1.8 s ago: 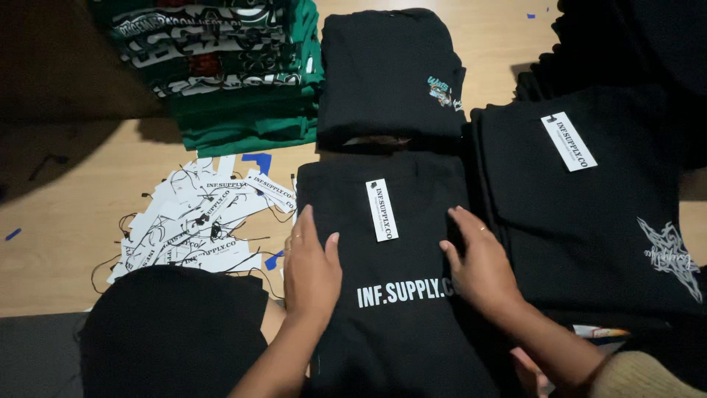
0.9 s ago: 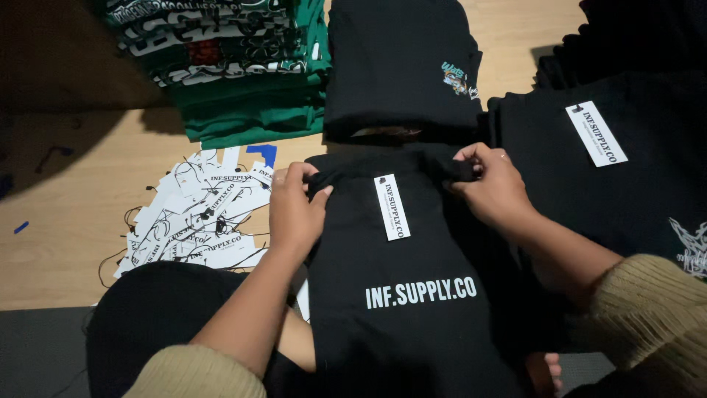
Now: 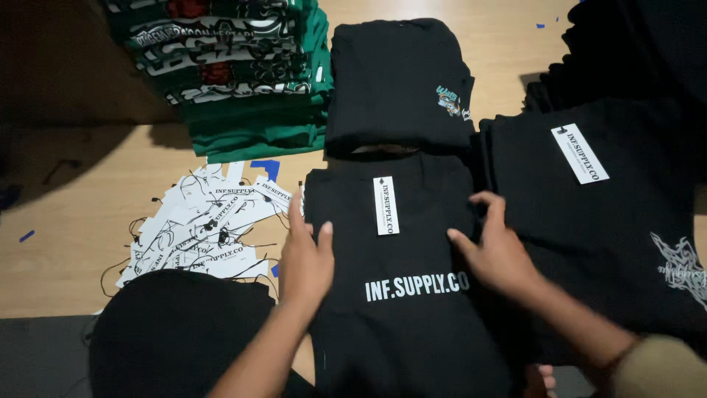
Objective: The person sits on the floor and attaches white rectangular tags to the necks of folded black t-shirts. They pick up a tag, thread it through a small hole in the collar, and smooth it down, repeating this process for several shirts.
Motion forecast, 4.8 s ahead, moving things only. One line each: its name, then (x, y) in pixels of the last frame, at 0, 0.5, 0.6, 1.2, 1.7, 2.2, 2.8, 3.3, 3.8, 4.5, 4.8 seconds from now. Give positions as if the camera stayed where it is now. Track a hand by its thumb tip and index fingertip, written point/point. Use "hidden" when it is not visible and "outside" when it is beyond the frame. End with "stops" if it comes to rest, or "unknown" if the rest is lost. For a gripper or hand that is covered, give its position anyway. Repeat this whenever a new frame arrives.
folded black t-shirt with white INF.SUPPLY.CO print: (400, 279) (419, 245) (441, 221) (633, 201) (606, 207) (599, 217) (603, 207) stops
small dark tag fastener pin: hidden hidden hidden hidden hidden hidden hidden hidden (331, 232) (367, 250) (372, 251)
left hand: (323, 226)/(294, 197) (334, 197)/(341, 171) (351, 165)/(358, 138) (558, 146)/(556, 120) (527, 205)/(514, 160) (557, 228)/(536, 186) (280, 255)/(278, 250) (260, 243)/(264, 240) (330, 232)/(325, 234) (360, 251)/(358, 236) (274, 253)/(281, 239)
right hand: (452, 233)/(471, 202) (475, 207)/(465, 172) (502, 177)/(493, 139) outside (696, 211)/(675, 168) (612, 191)/(622, 166) (379, 293)/(371, 240) (371, 293)/(364, 241) (375, 286)/(366, 243) (375, 252)/(371, 249) (376, 254)/(373, 247)

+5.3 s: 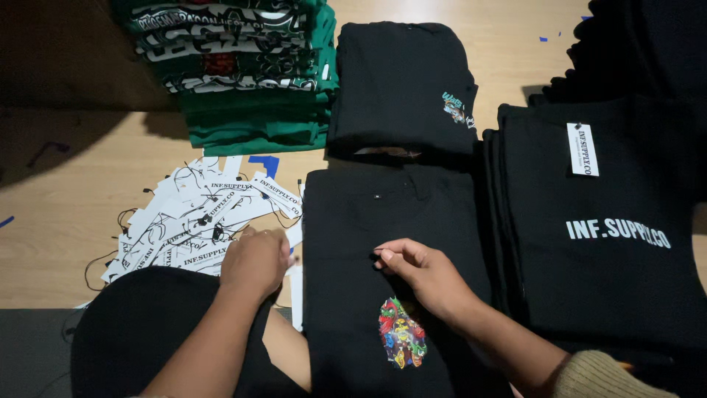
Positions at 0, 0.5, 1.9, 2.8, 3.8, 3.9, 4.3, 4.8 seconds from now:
white rectangular hang tag: (296, 298) (296, 299) (355, 244) (359, 259) (392, 262) stops
left hand: (287, 262)/(284, 261) (296, 279)/(297, 252) (346, 207)/(333, 219) (361, 215)/(360, 234) (380, 247)/(379, 232) (378, 248)/(378, 231) (377, 241)/(378, 228) (387, 236)/(387, 228)
right hand: (382, 253)/(374, 250) (390, 253)/(382, 251) (401, 252)/(401, 232) (381, 277)/(379, 266) (386, 255)/(388, 247) (389, 253)/(387, 248) (389, 234)/(394, 228) (394, 231)/(400, 234)

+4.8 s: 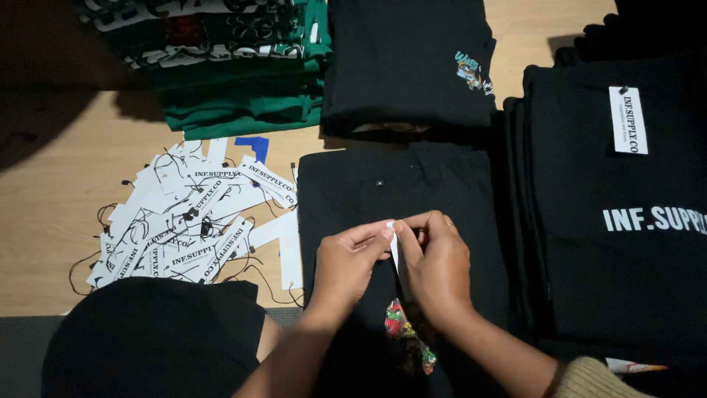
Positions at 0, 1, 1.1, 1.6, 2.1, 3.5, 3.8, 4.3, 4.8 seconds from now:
white rectangular hang tag: (397, 259) (357, 270) (365, 280) (383, 285) (396, 311) (357, 323) stops
left hand: (391, 233)/(392, 222) (314, 216)/(318, 205) (286, 207)/(297, 200) (398, 237)/(407, 268) (391, 257)/(399, 255) (366, 188)/(367, 185) (364, 184)/(362, 182) (369, 185)/(368, 178) (370, 186)/(373, 180)
right hand: (399, 227)/(406, 229) (388, 243)/(386, 240) (389, 246)/(388, 245) (401, 250)/(400, 247) (405, 275)/(406, 269) (405, 213)/(386, 187) (408, 215)/(384, 184) stops

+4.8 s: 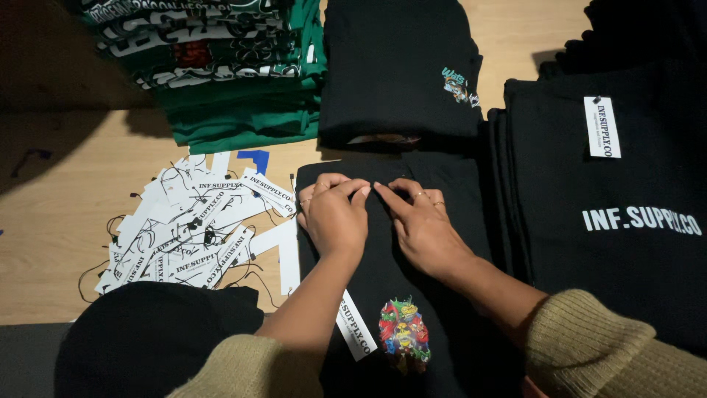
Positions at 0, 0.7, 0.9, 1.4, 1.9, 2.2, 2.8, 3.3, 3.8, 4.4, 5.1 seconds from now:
right hand: (400, 219)/(377, 187) (402, 218)/(378, 188) (400, 217)/(376, 186) (399, 216)/(376, 187) (397, 213)/(379, 188) (395, 211)/(380, 186) (398, 219)/(376, 187) (399, 217)/(376, 185) (396, 208)/(382, 185) (389, 196)/(382, 188) (383, 194)/(381, 186)

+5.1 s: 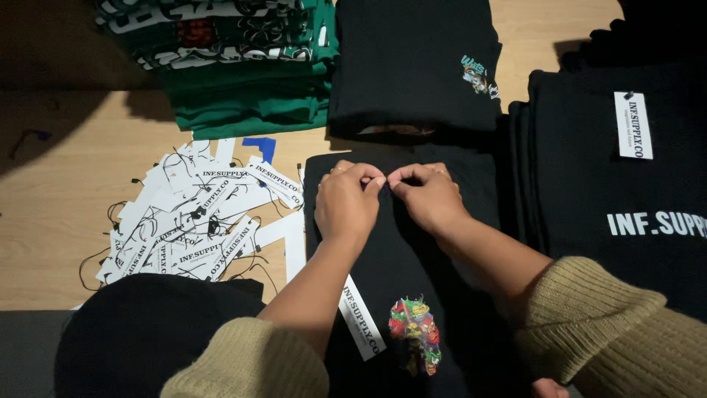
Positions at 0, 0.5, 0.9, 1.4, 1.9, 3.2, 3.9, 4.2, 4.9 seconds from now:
white rectangular hang tag: (360, 320) (360, 320) (360, 320) (360, 320) (360, 320) (366, 270) (380, 236) (380, 226) (390, 226)
left hand: (376, 181)/(380, 179) (376, 184)/(375, 186) (379, 189)/(375, 188) (381, 195)/(375, 186) (382, 189)/(381, 186) (361, 229)/(349, 193) (379, 251)/(375, 227) (378, 257)/(365, 224) (380, 253)/(378, 222)
right hand: (396, 188)/(393, 180) (388, 186)/(390, 178) (387, 185)/(389, 176) (390, 185)/(395, 183) (392, 184)/(399, 188) (413, 236)/(419, 229) (414, 295)/(409, 290) (418, 232)/(409, 219) (421, 248)/(404, 222)

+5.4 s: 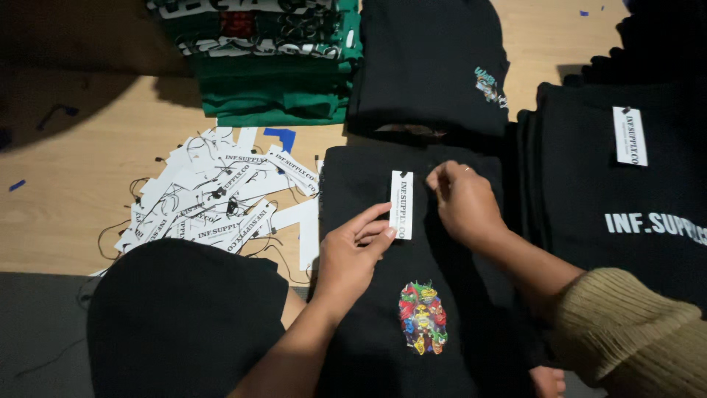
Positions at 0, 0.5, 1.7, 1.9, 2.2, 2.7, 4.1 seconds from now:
left hand: (393, 232)/(390, 205) (393, 231)/(385, 203) (385, 225)/(374, 203) (387, 227)/(377, 203) (393, 232)/(385, 207) (392, 232)/(387, 209) (397, 227)/(397, 211)
right hand: (437, 188)/(435, 184) (411, 202)/(415, 188) (415, 218)/(437, 202) (409, 219)/(417, 184) (417, 218)/(422, 204) (412, 203)/(415, 209) (420, 215)/(430, 179)

